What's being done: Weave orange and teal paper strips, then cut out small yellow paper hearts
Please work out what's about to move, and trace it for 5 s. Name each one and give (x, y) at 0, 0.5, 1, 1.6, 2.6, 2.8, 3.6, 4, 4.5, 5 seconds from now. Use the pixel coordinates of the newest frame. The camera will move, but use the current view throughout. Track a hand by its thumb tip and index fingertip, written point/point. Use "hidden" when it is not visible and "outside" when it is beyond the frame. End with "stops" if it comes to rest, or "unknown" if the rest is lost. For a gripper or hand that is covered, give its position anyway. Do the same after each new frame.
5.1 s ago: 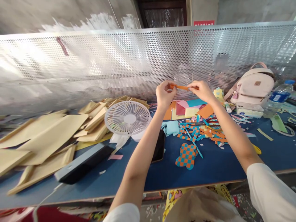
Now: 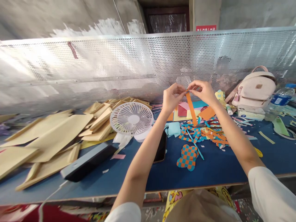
orange paper strip: (191, 107) (190, 107) (192, 106) (190, 106) (199, 99) (199, 99) (189, 93) (188, 92) stops
left hand: (186, 91)/(184, 91) (185, 93)/(185, 92) (187, 94)/(186, 91) (187, 92)/(186, 91) (192, 96)/(190, 93) (191, 96)/(189, 93) (189, 93)/(189, 92) (188, 94)/(188, 90) stops

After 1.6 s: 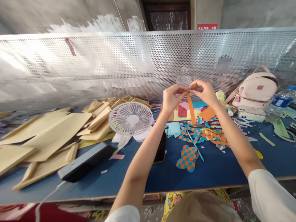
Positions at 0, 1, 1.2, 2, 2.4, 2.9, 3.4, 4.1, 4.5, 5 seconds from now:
orange paper strip: (191, 107) (200, 100) (200, 99) (190, 93) (189, 92) stops
left hand: (188, 92)/(187, 91) (192, 97)/(191, 94) (192, 96)/(190, 94) (189, 94)/(190, 92) (189, 94)/(189, 91) (188, 93)/(189, 90) (189, 93)/(188, 91) (188, 93)/(188, 89) (186, 91)/(188, 89) (190, 92)/(188, 90)

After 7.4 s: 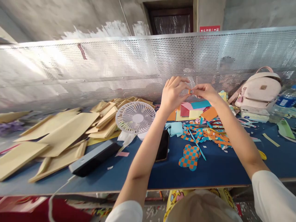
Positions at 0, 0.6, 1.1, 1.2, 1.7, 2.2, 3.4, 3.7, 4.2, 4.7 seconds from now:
right hand: (187, 92)/(191, 94) (190, 91)/(190, 93) (184, 91)/(189, 93) (184, 91)/(189, 93) (186, 91)/(190, 94) (186, 92)/(188, 93) (186, 90)/(182, 92) (186, 91)/(182, 93) (186, 93)/(185, 94) (184, 91)/(186, 94)

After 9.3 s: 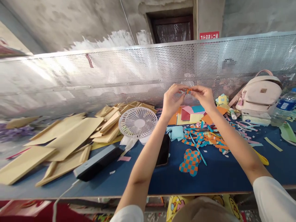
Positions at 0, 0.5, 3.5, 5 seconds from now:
orange paper strip: (188, 91) (188, 96) (199, 161) (199, 149)
left hand: (185, 93)/(190, 89) (190, 97)/(191, 94) (196, 165)/(203, 175) (199, 152)/(201, 150)
right hand: (186, 90)/(186, 90) (185, 95)/(187, 98) (231, 124)/(231, 126) (236, 114)/(235, 116)

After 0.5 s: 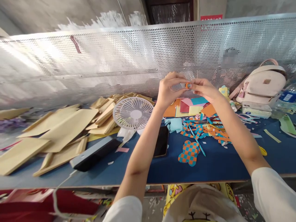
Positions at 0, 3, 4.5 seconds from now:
orange paper strip: (188, 86) (198, 153) (198, 141)
left hand: (190, 87)/(191, 84) (195, 157)/(202, 167) (198, 144)/(200, 142)
right hand: (184, 85)/(187, 88) (232, 117)/(231, 119) (237, 107)/(236, 109)

